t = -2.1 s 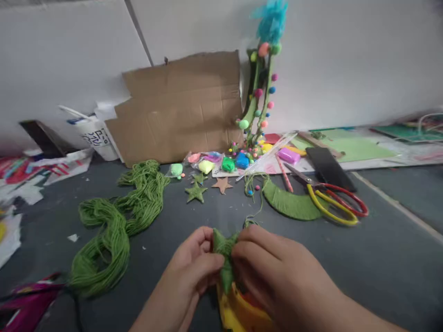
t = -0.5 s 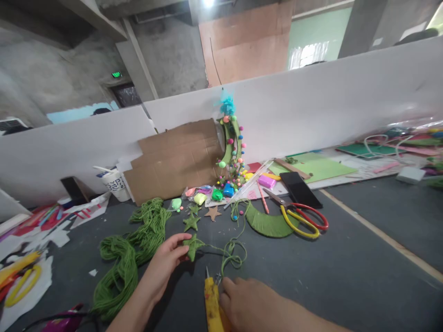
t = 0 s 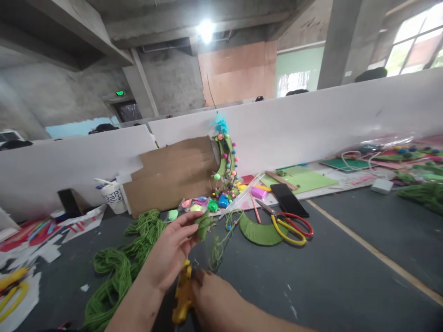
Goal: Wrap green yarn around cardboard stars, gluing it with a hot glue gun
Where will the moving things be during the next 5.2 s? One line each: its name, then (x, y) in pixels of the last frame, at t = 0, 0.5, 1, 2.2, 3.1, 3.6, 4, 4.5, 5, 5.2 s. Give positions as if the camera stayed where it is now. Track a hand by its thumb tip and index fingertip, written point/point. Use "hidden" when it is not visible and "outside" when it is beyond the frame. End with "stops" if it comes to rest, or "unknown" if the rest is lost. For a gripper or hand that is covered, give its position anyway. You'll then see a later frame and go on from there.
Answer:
green yarn-wrapped star: (204, 224) (213, 249) (206, 292) (206, 296) (206, 295) (204, 302) (203, 304) (204, 305) (203, 301) (202, 298)
yellow hot glue gun: (184, 293) (196, 231) (199, 248) stops
scissors with red and yellow handles: (285, 224) (285, 224) (276, 219) hidden (251, 290) (239, 291) (233, 288) (234, 290) (235, 284) (251, 272)
loose strand of green yarn: (218, 246) (245, 238) (241, 260) (241, 260) (237, 259) (237, 258) (235, 257) (235, 258) (232, 253) (230, 247)
left hand: (200, 226)/(203, 215) (210, 247)/(213, 238) (203, 296)/(206, 282) (200, 278)/(204, 284) (198, 279)/(202, 285) (201, 278)/(203, 286) (202, 278)/(204, 287) (201, 280)/(204, 289) (200, 270)/(200, 278) (201, 243)/(201, 248)
right hand: (193, 306)/(191, 299) (210, 255)/(207, 248) (288, 226)/(281, 222) unknown

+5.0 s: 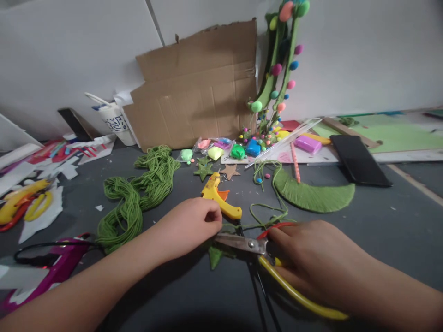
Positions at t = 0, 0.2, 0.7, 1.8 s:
green yarn-wrapped star: (217, 251) (216, 247) (216, 247) (207, 224)
yellow hot glue gun: (218, 197) (218, 197) (218, 197) (208, 191)
scissors with red and yellow handles: (264, 248) (294, 243) (328, 211) (318, 205)
left hand: (216, 223)/(217, 232) (221, 193)/(220, 199) (221, 220)/(219, 219) (206, 235)/(202, 214)
right hand: (278, 258)/(282, 256) (311, 249)/(304, 240) (339, 220)/(325, 209) (227, 211)/(225, 209)

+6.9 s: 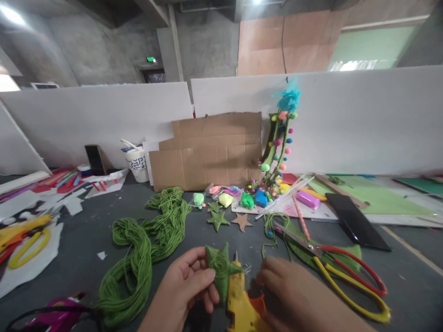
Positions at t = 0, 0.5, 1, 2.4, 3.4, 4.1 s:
green yarn-wrapped star: (221, 267) (238, 307) (238, 303) (231, 289) (227, 292) (228, 294)
yellow hot glue gun: (244, 306) (248, 314) stops
left hand: (220, 270)/(219, 257) (244, 307)/(240, 274) (246, 306)/(240, 274) (230, 289)/(225, 285) (226, 299)/(222, 285) (228, 297)/(223, 286)
right hand: (267, 298)/(263, 298) (249, 290)/(250, 307) (243, 296)/(250, 309) (243, 285)/(240, 291) (242, 293)/(236, 297) (243, 296)/(237, 299)

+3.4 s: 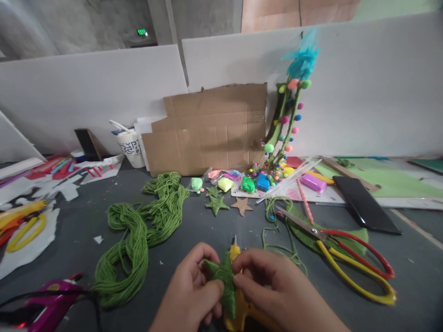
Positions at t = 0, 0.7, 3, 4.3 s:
green yarn-wrapped star: (224, 278) (224, 280) (227, 272) (217, 253)
right hand: (238, 280)/(233, 283) (240, 282)/(234, 285) (239, 269)/(237, 269) (244, 251)/(240, 248)

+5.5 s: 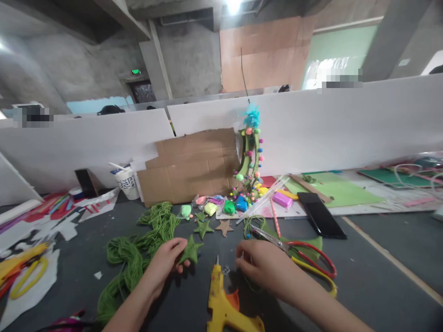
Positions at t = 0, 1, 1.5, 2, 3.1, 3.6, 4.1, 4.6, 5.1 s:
yellow hot glue gun: (226, 309) (226, 309) (226, 309) (226, 309) (268, 246) (265, 244) (249, 268) (236, 321) (237, 323)
bare cardboard star: (224, 227) (221, 227) (227, 231) (199, 261) (210, 246) (227, 232) (189, 236) (199, 242) (201, 249)
loose strand of green yarn: (250, 270) (250, 270) (250, 270) (250, 270) (250, 270) (252, 271) (218, 270) (224, 276) (216, 268)
left hand: (191, 241)/(192, 248) (194, 253)/(199, 252) (190, 272)/(190, 276) (199, 262)/(195, 270) (216, 258)/(218, 255) (232, 255)/(236, 239) (202, 256)/(193, 242) (212, 269)/(204, 251) (209, 279)/(206, 260)
right hand: (243, 261)/(242, 264) (223, 228)/(223, 227) (231, 238)/(228, 239) (240, 312)/(234, 290) (265, 270)/(263, 246) (267, 268)/(262, 244) (267, 282)/(249, 259) (256, 302)/(236, 290) (220, 274)/(218, 272)

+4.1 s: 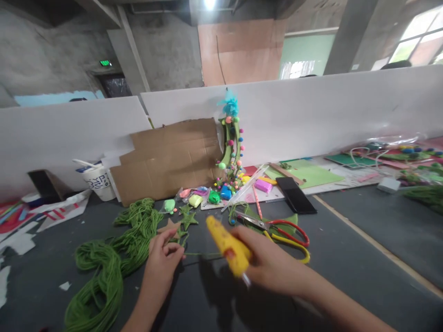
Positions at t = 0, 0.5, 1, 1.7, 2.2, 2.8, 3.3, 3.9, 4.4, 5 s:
yellow hot glue gun: (230, 247) (219, 299) (219, 300) (219, 300) (219, 300) (219, 300) (219, 300) (219, 300) (219, 300) (213, 306)
bare cardboard star: (170, 229) (180, 232) (182, 238) (190, 241) (197, 240) (202, 240) (202, 244) (199, 249) (190, 248) (175, 238)
loose strand of green yarn: (201, 255) (206, 259) (197, 253) (205, 250) (213, 239) (230, 256) stops
left hand: (185, 246)/(175, 235) (194, 256)/(186, 240) (191, 265)/(187, 247) (200, 274)/(195, 251) (200, 269)/(201, 248) (191, 256)/(193, 266) (193, 269)/(186, 285) (184, 257)/(184, 271) (187, 252)/(189, 259) (176, 241)/(176, 247)
right hand: (247, 258)/(230, 240) (238, 278)/(219, 271) (202, 259)/(200, 258) (205, 251)/(210, 252) (205, 245)/(210, 250) (211, 235)/(215, 243) (209, 238)/(214, 245) (206, 244)/(210, 250) (209, 240)/(207, 251) (241, 310)/(224, 299)

